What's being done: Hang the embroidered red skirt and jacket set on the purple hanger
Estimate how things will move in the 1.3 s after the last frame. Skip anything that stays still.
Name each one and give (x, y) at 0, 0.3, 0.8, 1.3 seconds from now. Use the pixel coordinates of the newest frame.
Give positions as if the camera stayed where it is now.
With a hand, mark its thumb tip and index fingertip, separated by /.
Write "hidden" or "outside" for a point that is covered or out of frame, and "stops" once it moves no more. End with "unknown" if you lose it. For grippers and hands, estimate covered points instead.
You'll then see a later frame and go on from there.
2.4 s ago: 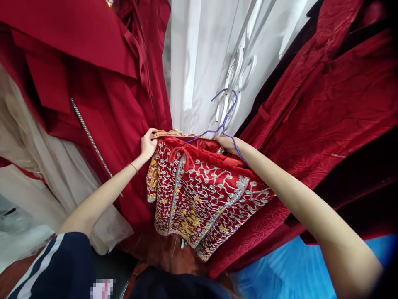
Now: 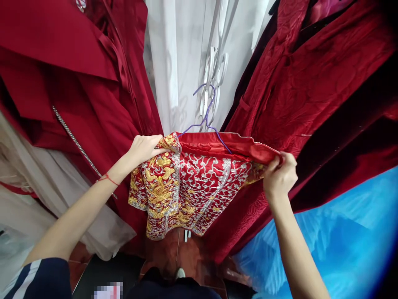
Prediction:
right hand: (273, 158)/(274, 151) (256, 173)/(263, 169) (255, 178)/(259, 181) (282, 199)/(279, 192)

